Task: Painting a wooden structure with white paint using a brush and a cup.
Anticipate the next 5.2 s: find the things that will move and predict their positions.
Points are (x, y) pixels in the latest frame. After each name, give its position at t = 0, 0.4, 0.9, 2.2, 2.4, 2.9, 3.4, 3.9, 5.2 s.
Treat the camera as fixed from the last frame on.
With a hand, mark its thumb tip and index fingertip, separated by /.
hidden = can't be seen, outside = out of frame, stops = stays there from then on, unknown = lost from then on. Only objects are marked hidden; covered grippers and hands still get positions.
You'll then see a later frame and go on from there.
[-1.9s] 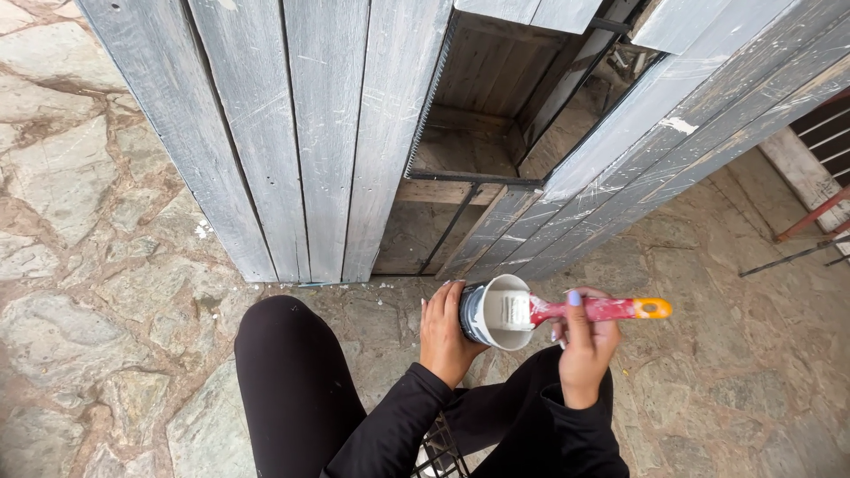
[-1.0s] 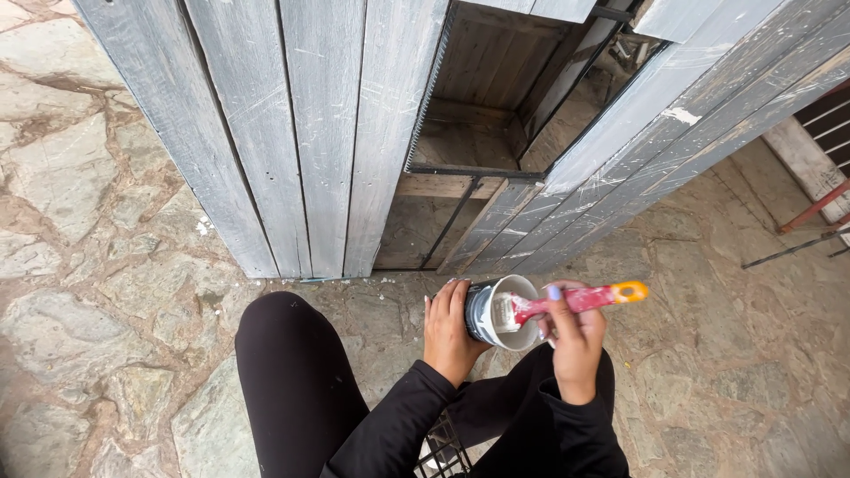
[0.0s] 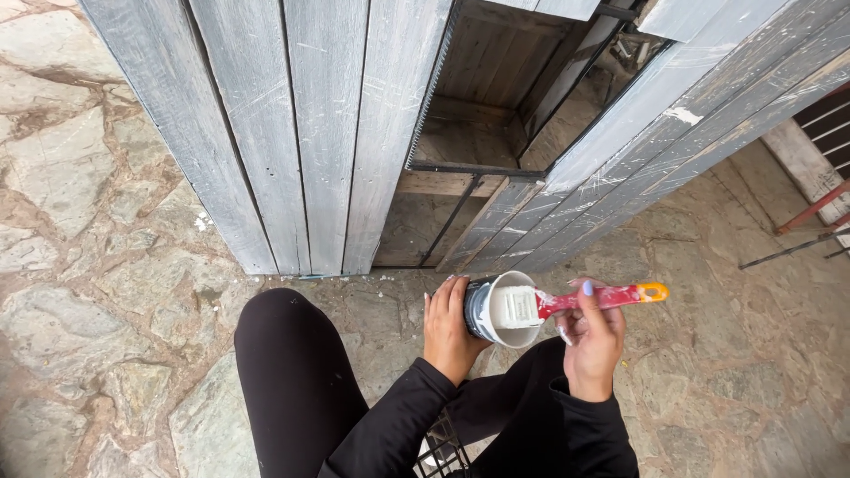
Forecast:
paint cup with dark label: (502, 309) (499, 307) (500, 310) (506, 313) (502, 309) (503, 310) (505, 313) (520, 314) (556, 292)
red-handled paintbrush with orange tip: (579, 300) (579, 303) (592, 305) (585, 311) (601, 303) (591, 307) (587, 308) (608, 320) (665, 355)
left hand: (498, 336)/(466, 280) (499, 336)/(464, 279) (500, 335)/(466, 278) (498, 345)/(471, 282) (499, 340)/(468, 280) (499, 343)/(469, 283) (504, 346)/(473, 284) (514, 350)/(487, 286) (556, 329)/(532, 268)
right hand: (587, 287)/(577, 285) (572, 291)/(568, 290) (602, 289)/(595, 291) (570, 295)/(564, 291) (618, 287)/(608, 284) (597, 293)/(588, 287) (592, 292)/(583, 289) (619, 302)/(612, 298) (683, 354)/(677, 344)

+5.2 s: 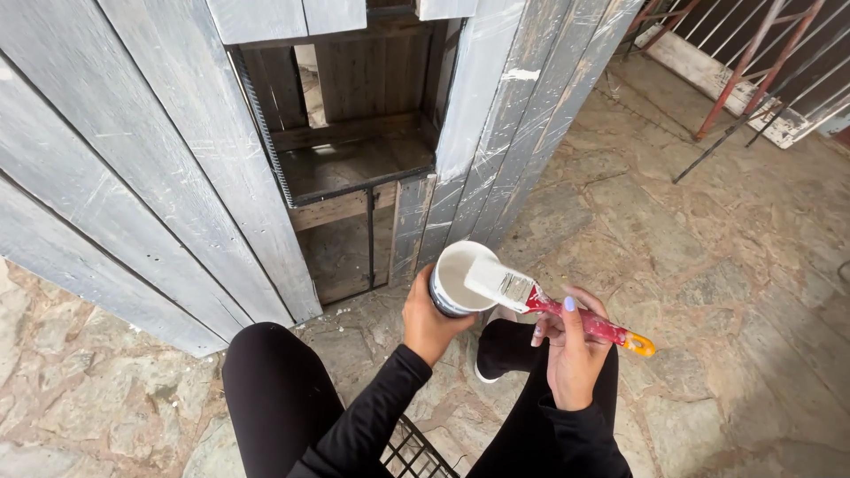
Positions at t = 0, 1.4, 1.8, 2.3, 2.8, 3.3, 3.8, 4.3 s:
paint cup with dark label: (462, 280) (413, 267) (410, 264) (407, 260) (406, 258) (404, 258) (402, 262) (403, 267)
red-handled paintbrush with orange tip: (558, 308) (501, 184) (467, 241) (483, 207) (505, 168) (480, 229) (519, 180) (489, 239)
left hand: (473, 315)/(433, 265) (427, 291)/(387, 251) (425, 290)/(385, 249) (423, 283)/(379, 244) (421, 279)/(377, 240) (419, 278)/(376, 238) (412, 280)/(370, 241) (413, 283)/(377, 243)
right hand: (570, 302)/(567, 293) (502, 182)/(496, 177) (462, 233)/(461, 236) (483, 201)/(479, 200) (504, 163)/(498, 157) (480, 225)/(474, 222) (518, 173)/(511, 170) (489, 237)/(481, 231)

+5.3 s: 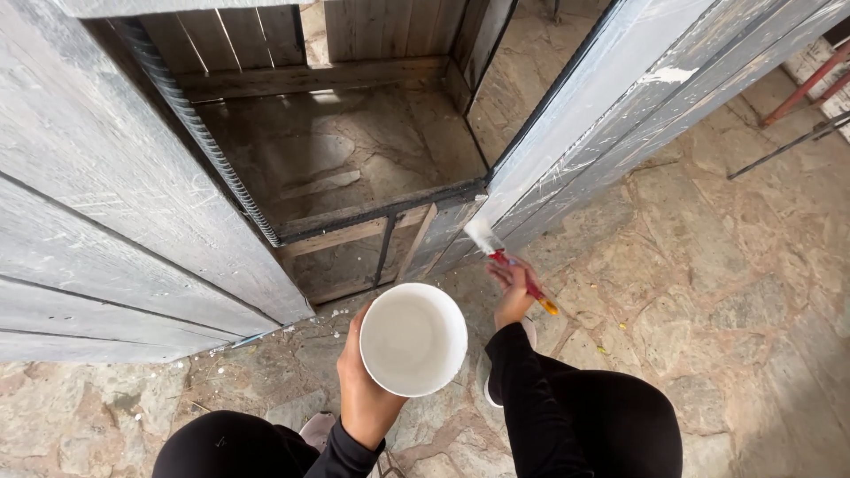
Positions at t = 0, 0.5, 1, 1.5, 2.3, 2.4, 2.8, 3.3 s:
paint cup with dark label: (413, 340) (409, 342) (411, 342) (407, 336) (410, 326) (409, 325) (405, 316) (408, 325)
red-handled paintbrush with orange tip: (511, 270) (539, 248) (496, 274) (515, 243) (613, 199) (564, 234) (589, 203) hidden
right hand: (511, 266)/(507, 255) (537, 239)/(535, 232) (497, 269)/(491, 257) (517, 235)/(508, 234) (624, 204)/(615, 195) (577, 233)/(567, 233) (596, 192)/(580, 198) unknown

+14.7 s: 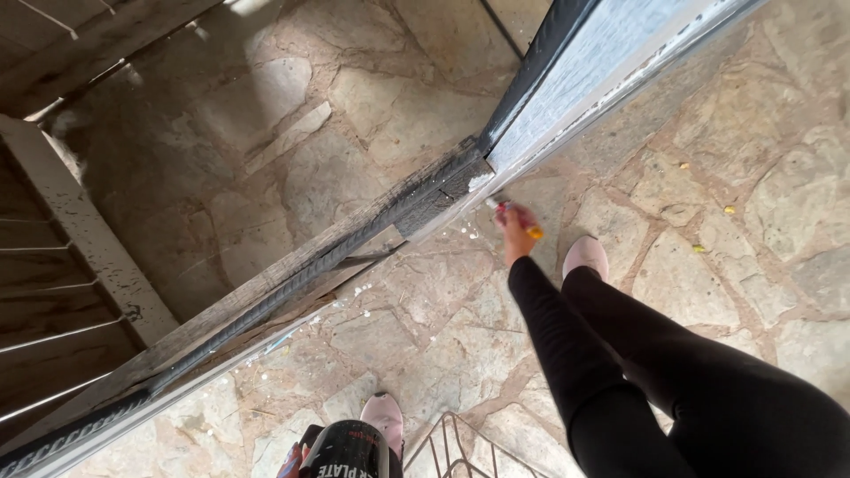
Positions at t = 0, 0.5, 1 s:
red-handled paintbrush with orange tip: (513, 216) (532, 220) (503, 231)
right hand: (507, 206)/(510, 205) (528, 209)/(528, 207) (493, 218)/(494, 219)

